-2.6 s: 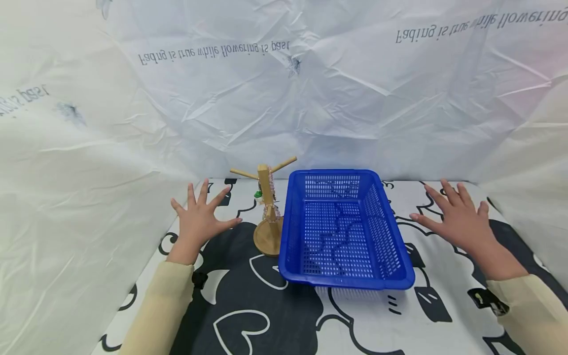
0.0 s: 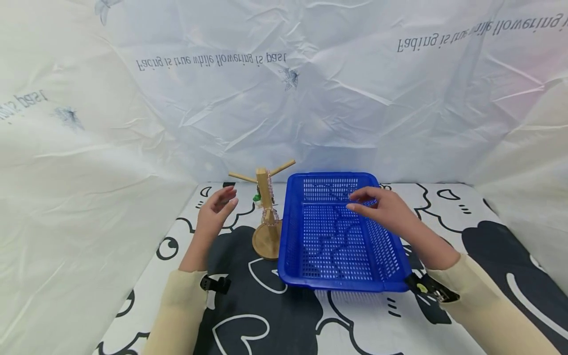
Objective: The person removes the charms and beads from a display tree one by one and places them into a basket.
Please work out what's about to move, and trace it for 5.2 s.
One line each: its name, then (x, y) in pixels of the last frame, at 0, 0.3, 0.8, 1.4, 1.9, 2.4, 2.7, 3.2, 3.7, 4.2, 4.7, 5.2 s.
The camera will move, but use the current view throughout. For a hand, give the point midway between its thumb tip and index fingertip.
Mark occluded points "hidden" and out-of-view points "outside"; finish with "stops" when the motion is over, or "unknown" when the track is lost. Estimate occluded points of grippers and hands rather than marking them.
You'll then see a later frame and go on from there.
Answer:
left hand: (235, 195) (238, 191) (242, 194) (244, 188) (249, 182) stops
right hand: (352, 205) (335, 207) (315, 212) (295, 212) (284, 209) (278, 209) (276, 210) (274, 213) (272, 214) stops

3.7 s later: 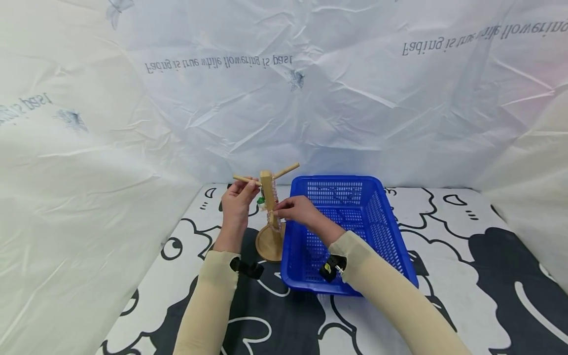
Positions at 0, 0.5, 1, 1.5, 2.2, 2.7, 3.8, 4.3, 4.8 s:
pale pink bead bracelet: (274, 221) (275, 222) (274, 223) (274, 225) (273, 228) (273, 229) (280, 227) (297, 229) (306, 240)
right hand: (275, 213) (273, 214) (274, 214) (273, 215) (273, 217) (273, 219) (282, 215) (298, 219) (307, 232)

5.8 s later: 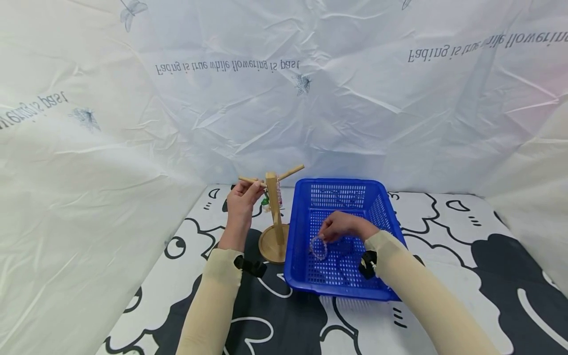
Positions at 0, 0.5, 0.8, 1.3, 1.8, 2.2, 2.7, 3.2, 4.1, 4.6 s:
right hand: (323, 238) (327, 239) (328, 241) (327, 243) (328, 244) (327, 230) (324, 199) (310, 171) (306, 171) (302, 181)

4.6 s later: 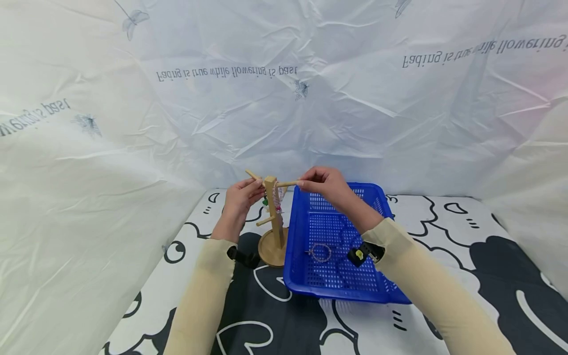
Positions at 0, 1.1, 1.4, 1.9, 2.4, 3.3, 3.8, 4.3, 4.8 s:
left hand: (262, 180) (270, 176) (270, 176) (245, 176) (237, 197) (254, 207) stops
right hand: (300, 183) (268, 201) (268, 202) (267, 202) (268, 202) (268, 202) (267, 202) (276, 183) (276, 188)

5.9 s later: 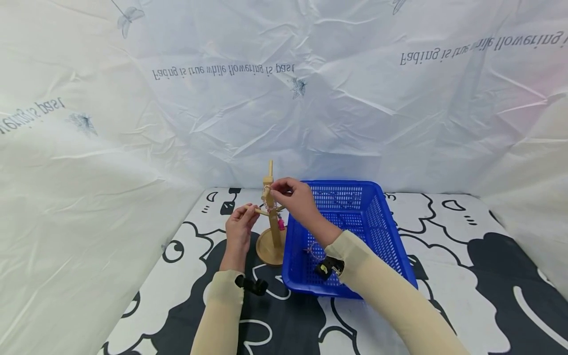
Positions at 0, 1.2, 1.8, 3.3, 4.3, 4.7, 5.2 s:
pink bead bracelet with charm: (270, 199) (268, 203) (265, 207) (303, 230) (317, 240) (322, 239) (325, 238)
right hand: (271, 190) (268, 196) (268, 198) (305, 221) (323, 230) (327, 227) (331, 228)

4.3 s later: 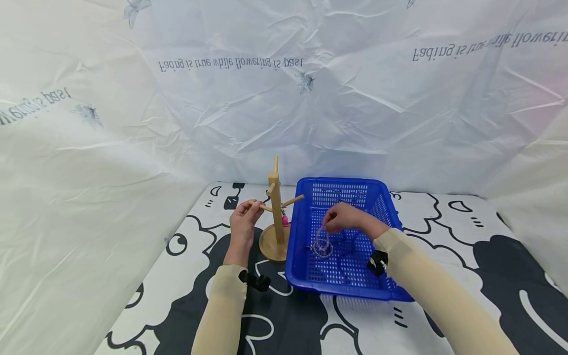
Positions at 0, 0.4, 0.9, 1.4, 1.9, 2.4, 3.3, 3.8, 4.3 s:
pink bead bracelet with charm: (321, 239) (327, 237) (330, 236) stops
right hand: (327, 229) (332, 226) (335, 227) (337, 231) (340, 230) (342, 232) (341, 232) (338, 221) (319, 198)

